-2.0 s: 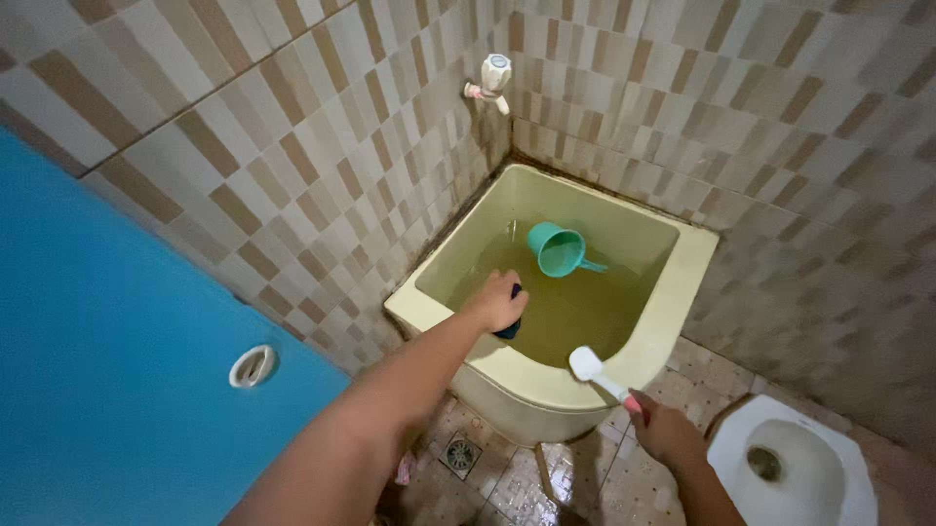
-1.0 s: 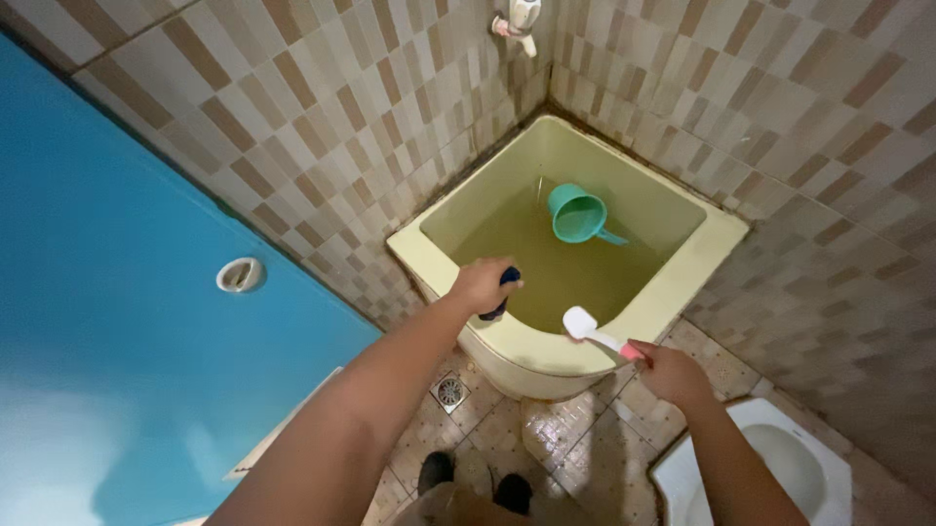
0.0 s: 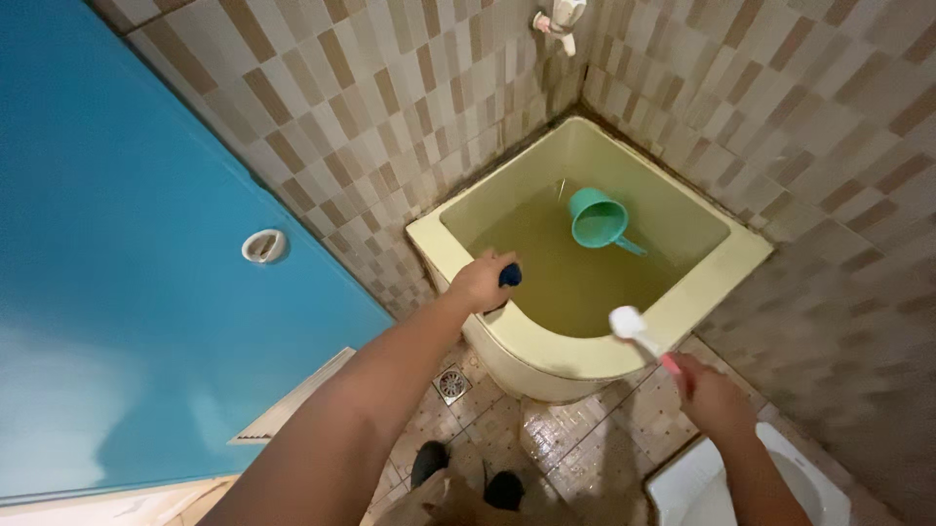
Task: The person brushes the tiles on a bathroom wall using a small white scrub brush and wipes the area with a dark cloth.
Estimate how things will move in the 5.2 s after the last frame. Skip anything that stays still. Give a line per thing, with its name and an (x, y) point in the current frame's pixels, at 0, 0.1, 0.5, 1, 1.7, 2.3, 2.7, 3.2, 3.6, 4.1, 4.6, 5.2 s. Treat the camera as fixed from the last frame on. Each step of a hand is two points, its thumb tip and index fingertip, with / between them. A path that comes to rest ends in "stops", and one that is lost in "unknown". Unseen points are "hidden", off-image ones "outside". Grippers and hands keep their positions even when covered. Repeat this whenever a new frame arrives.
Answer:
white scrub brush with pink handle: (649, 345) (684, 347) (650, 354) (663, 350) (658, 356) (660, 355) (616, 345) (530, 319) (478, 274) (489, 266) (550, 345) (603, 397)
dark blue cloth: (509, 278) (508, 279) (518, 285) (513, 289) (505, 289) (480, 284) (421, 237) (394, 198) (398, 200) (394, 198) (436, 223) (502, 266)
left hand: (506, 293)/(516, 263) (506, 297)/(514, 271) (511, 300)/(526, 280) (511, 297)/(522, 279) (501, 297)/(508, 254) (476, 291)/(485, 253) (412, 245)/(433, 222) (397, 209)/(403, 199) (394, 213)/(404, 200) (390, 212)/(402, 199) (437, 233)/(441, 223) (500, 276)/(510, 265)
right hand: (679, 371)/(675, 357) (691, 376)/(691, 363) (662, 377)/(666, 364) (679, 385)/(681, 368) (668, 388)/(671, 364) (670, 385)/(677, 370) (616, 371)/(625, 356) (528, 356)/(543, 331) (472, 306)/(485, 292) (491, 297)/(506, 285) (559, 379)/(573, 366) (624, 434)/(632, 416)

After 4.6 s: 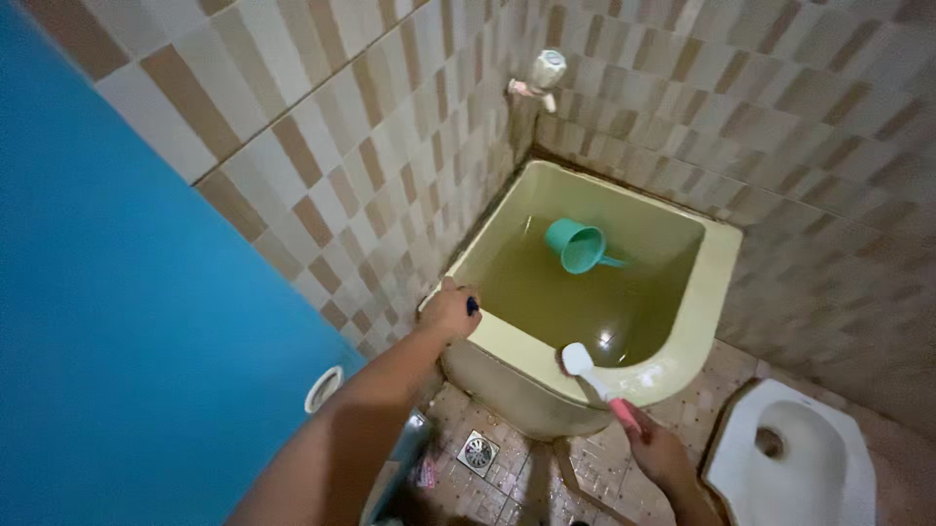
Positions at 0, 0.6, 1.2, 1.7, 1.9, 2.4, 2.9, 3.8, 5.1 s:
white scrub brush with pink handle: (601, 389) (666, 423) (679, 395) (701, 364) (698, 365) (655, 398) (654, 400) (659, 381) (590, 412)
dark blue cloth: (471, 305) (549, 330) (561, 329) (593, 351) (594, 349) (574, 349) (503, 376) (492, 382) (491, 409)
left hand: (476, 316)/(475, 303) (551, 341)/(555, 327) (555, 341)/(565, 329) (589, 363)/(600, 353) (587, 366)/(599, 351) (571, 348)/(572, 339) (506, 354)/(507, 346) (499, 384)/(495, 361) (497, 422)/(484, 390)
right hand: (625, 420)/(627, 402) (701, 453)/(695, 432) (722, 417)/(710, 398) (731, 390)/(725, 372) (728, 398)/(726, 384) (689, 426)/(681, 401) (664, 428)/(665, 405) (661, 409)/(665, 389) (614, 454)/(611, 419)

